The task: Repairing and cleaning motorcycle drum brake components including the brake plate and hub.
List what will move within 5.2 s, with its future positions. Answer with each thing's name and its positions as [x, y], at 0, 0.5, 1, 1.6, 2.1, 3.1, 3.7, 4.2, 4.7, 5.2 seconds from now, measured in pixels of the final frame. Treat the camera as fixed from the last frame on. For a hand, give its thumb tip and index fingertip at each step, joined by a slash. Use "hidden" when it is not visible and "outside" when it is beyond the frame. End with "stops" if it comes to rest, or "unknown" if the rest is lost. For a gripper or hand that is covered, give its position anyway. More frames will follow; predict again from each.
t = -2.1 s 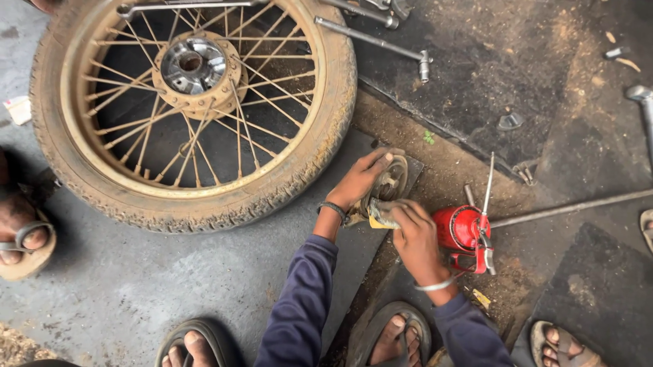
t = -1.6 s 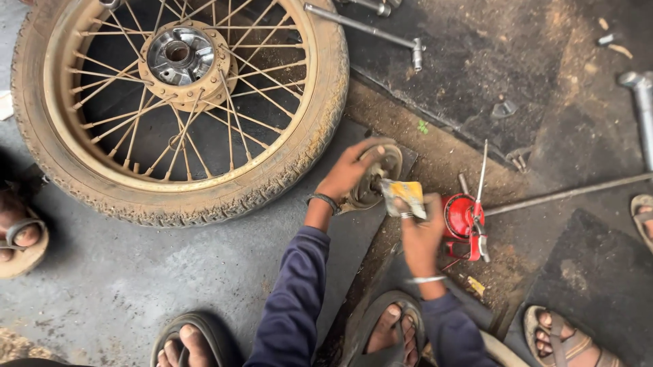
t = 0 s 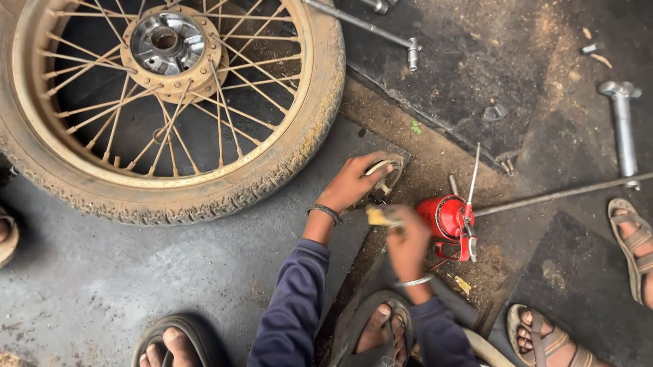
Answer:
round metal drum brake plate: [382, 180] [369, 172] [369, 168] [372, 169] [376, 173] [377, 175] [380, 171] [378, 175] [381, 175] [374, 182]
yellow and grey sandpaper piece: [381, 216] [388, 215] [388, 199] [384, 189] [389, 201] [404, 212] [385, 204] [401, 184] [390, 191] [401, 187]
left hand: [390, 169]/[394, 155] [370, 141]/[378, 133] [369, 131]/[370, 130] [376, 131]/[377, 131] [387, 138]/[374, 138] [385, 140]/[377, 132] [384, 138]/[381, 126] [379, 138]/[392, 143] [383, 147]/[387, 143] [387, 152]/[393, 145]
right hand: [394, 224]/[388, 211] [395, 222]/[394, 216] [401, 206]/[393, 195] [392, 201]/[387, 193] [401, 208]/[398, 198] [408, 219]/[413, 204] [382, 211]/[391, 209] [394, 190]/[405, 182] [390, 197]/[396, 191] [397, 192]/[406, 187]

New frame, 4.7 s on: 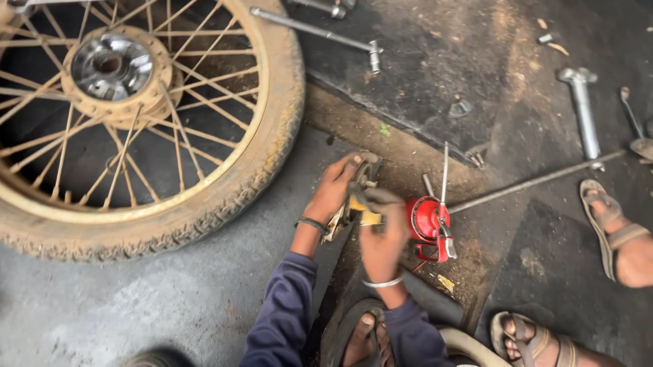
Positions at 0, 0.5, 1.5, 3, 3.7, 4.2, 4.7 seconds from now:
round metal drum brake plate: [357, 188] [351, 196] [354, 202] [367, 218] stops
yellow and grey sandpaper piece: [365, 207] [378, 199] [361, 230] [379, 189] [381, 190] [381, 194] [369, 191]
left hand: [356, 160]/[361, 155] [361, 166]/[367, 157] [332, 178]/[341, 164] [348, 182]/[351, 178] [354, 182]/[360, 192] stops
right hand: [366, 213]/[371, 207] [373, 205]/[382, 199] [359, 232]/[368, 218] [393, 187]/[374, 178] [398, 189]/[378, 179] [394, 194]/[376, 180] [385, 196]/[368, 189]

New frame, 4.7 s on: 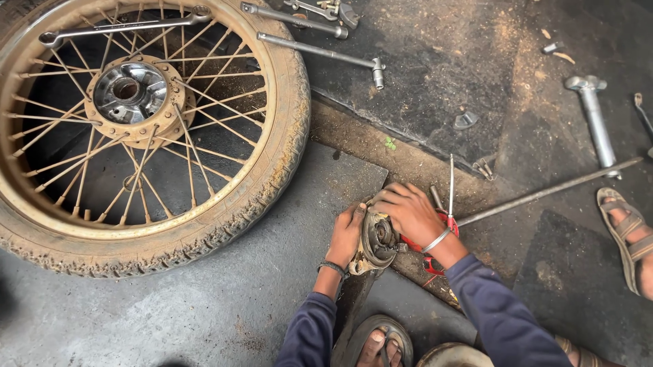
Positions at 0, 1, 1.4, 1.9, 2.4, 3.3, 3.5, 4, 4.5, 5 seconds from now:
round metal drum brake plate: [377, 238] [378, 235] [378, 237] [377, 234] [377, 235] [357, 235] [357, 235] [356, 234] [355, 235] [346, 195]
yellow and grey sandpaper piece: [377, 209] [378, 198] [378, 194] [396, 204] [399, 196] [359, 193] [395, 197] [375, 210] [370, 208] [370, 210]
left hand: [362, 205]/[367, 208] [357, 210]/[365, 204] [359, 209]/[367, 207] [366, 210]/[367, 205] [369, 216]/[366, 206] [329, 218]/[322, 201] [340, 219]/[321, 203] [328, 222]/[317, 216] [344, 231]/[317, 210] [349, 161]/[352, 139]
right hand: [393, 214]/[376, 207] [386, 208]/[370, 198] [387, 221]/[371, 217] [406, 209]/[393, 194] [406, 206]/[403, 184] [362, 205]/[370, 178] [393, 204]/[402, 180] [386, 216]/[371, 202] [381, 216]/[369, 201] [372, 224]/[375, 203]

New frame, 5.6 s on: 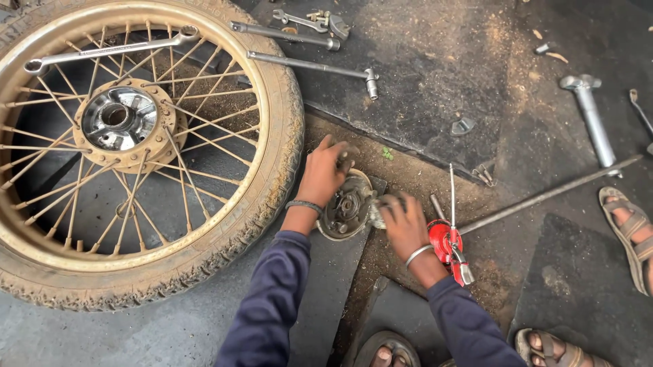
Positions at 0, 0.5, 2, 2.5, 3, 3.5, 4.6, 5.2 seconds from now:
round metal drum brake plate: [345, 205] [348, 203] [354, 219] [353, 217] [358, 217] [364, 221] [367, 218] [370, 221]
yellow and grey sandpaper piece: [377, 213] [376, 208] [387, 207] [385, 204] [384, 214] [378, 225] [381, 245] [380, 253]
left hand: [349, 163]/[353, 145] [347, 162]/[354, 143] [340, 183]/[349, 165] [335, 182]/[340, 161] [340, 182]/[345, 165] [357, 190]/[373, 167] stops
right hand: [391, 222]/[382, 206] [396, 221]/[377, 207] [382, 214]/[391, 212] [379, 210]/[389, 200] [381, 216]/[385, 209] [389, 241]/[386, 223] [399, 249]/[385, 235] [376, 265]/[375, 253]

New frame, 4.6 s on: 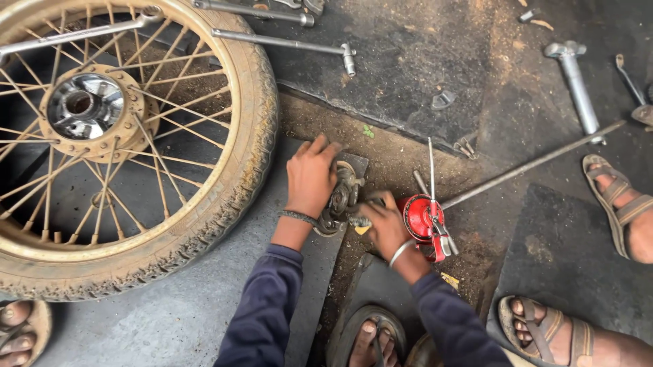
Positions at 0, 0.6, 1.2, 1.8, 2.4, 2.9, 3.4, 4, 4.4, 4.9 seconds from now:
round metal drum brake plate: [341, 196] [343, 199] [339, 202] [327, 214] [330, 216] [330, 219] stops
yellow and grey sandpaper piece: [359, 222] [360, 231] [358, 242] [365, 241] [355, 219] [347, 230] [360, 230] [356, 233] [354, 236] [369, 230]
left hand: [330, 163]/[343, 144] [334, 166]/[344, 145] [318, 165]/[322, 148] [291, 195]/[289, 184] [296, 193]/[296, 182] [302, 201]/[298, 186] [303, 191]/[296, 182] [308, 199]/[303, 189] stops
right hand: [378, 225]/[362, 212] [356, 242]/[355, 230] [362, 252]/[372, 242] [358, 236]/[372, 229] [361, 224]/[364, 206] [360, 234]/[343, 221] [369, 236]/[355, 221] [367, 237]/[353, 223] [363, 240]/[350, 226] [381, 238]/[367, 220]

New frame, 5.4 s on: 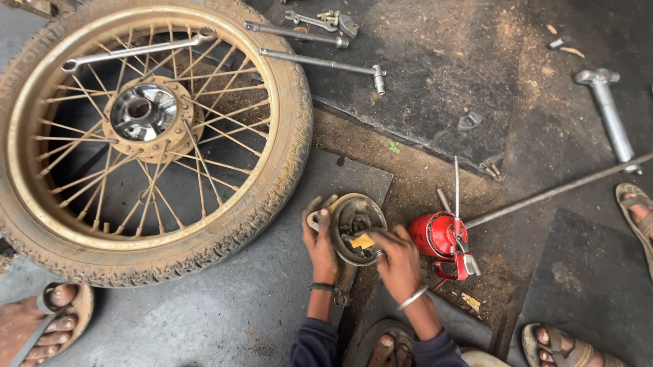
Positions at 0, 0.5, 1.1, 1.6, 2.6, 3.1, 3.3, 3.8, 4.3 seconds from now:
yellow and grey sandpaper piece: [363, 242] [386, 225] [372, 213] [365, 213] [381, 199] [386, 200] [375, 193] [385, 199] [386, 201]
right hand: [386, 247]/[371, 227] [399, 239]/[389, 216] [384, 224]/[376, 203] [386, 228]/[374, 205] [385, 206]/[388, 192] [388, 211]/[396, 197] [377, 199]/[390, 189] [382, 205]/[396, 197] [385, 210]/[396, 203]

